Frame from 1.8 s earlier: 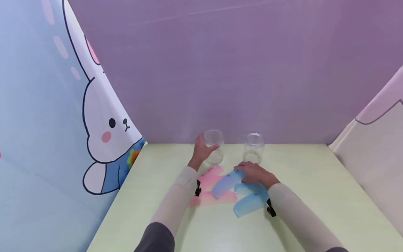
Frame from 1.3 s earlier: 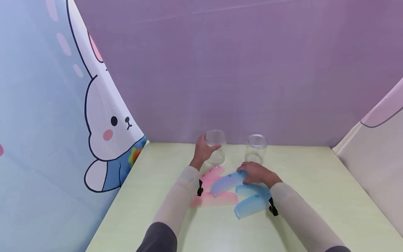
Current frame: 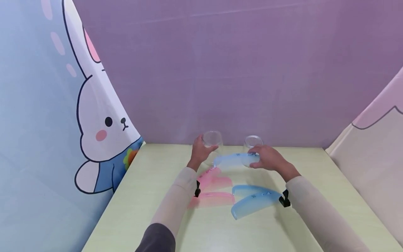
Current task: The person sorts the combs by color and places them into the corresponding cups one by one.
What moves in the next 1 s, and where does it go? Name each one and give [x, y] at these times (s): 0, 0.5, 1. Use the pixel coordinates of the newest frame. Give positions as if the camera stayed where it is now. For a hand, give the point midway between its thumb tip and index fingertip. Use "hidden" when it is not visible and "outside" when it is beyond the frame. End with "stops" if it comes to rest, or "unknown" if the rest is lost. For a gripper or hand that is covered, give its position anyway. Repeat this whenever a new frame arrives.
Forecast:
blue comb: [236, 160] [238, 146] [233, 138]
right hand: [248, 160] [250, 148] [245, 140]

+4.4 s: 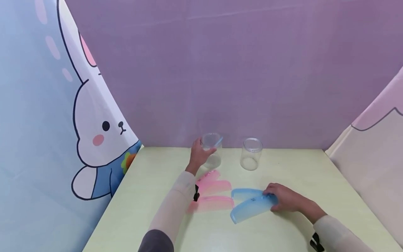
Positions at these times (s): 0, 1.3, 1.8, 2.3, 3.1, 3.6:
blue comb: [254, 206] [251, 181] [248, 161] [245, 149] [237, 143] [229, 138]
right hand: [265, 203] [264, 182] [261, 165] [258, 154] [248, 145] [238, 136]

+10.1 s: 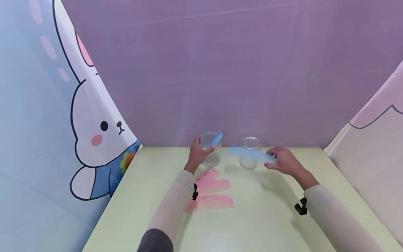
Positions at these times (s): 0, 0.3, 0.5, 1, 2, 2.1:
blue comb: [253, 155] [250, 150] [248, 147] [241, 145] [225, 138] [223, 139]
right hand: [265, 161] [263, 157] [262, 155] [254, 152] [235, 133] [232, 132]

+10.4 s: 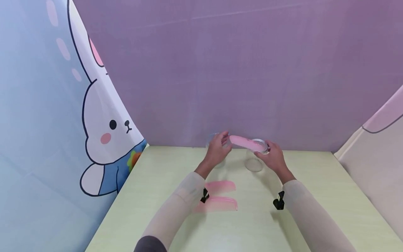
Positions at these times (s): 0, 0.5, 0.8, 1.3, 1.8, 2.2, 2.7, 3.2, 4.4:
left hand: [229, 138] [236, 134] [237, 134] [234, 143] [219, 157] [211, 166] [202, 181] [196, 190] [192, 193]

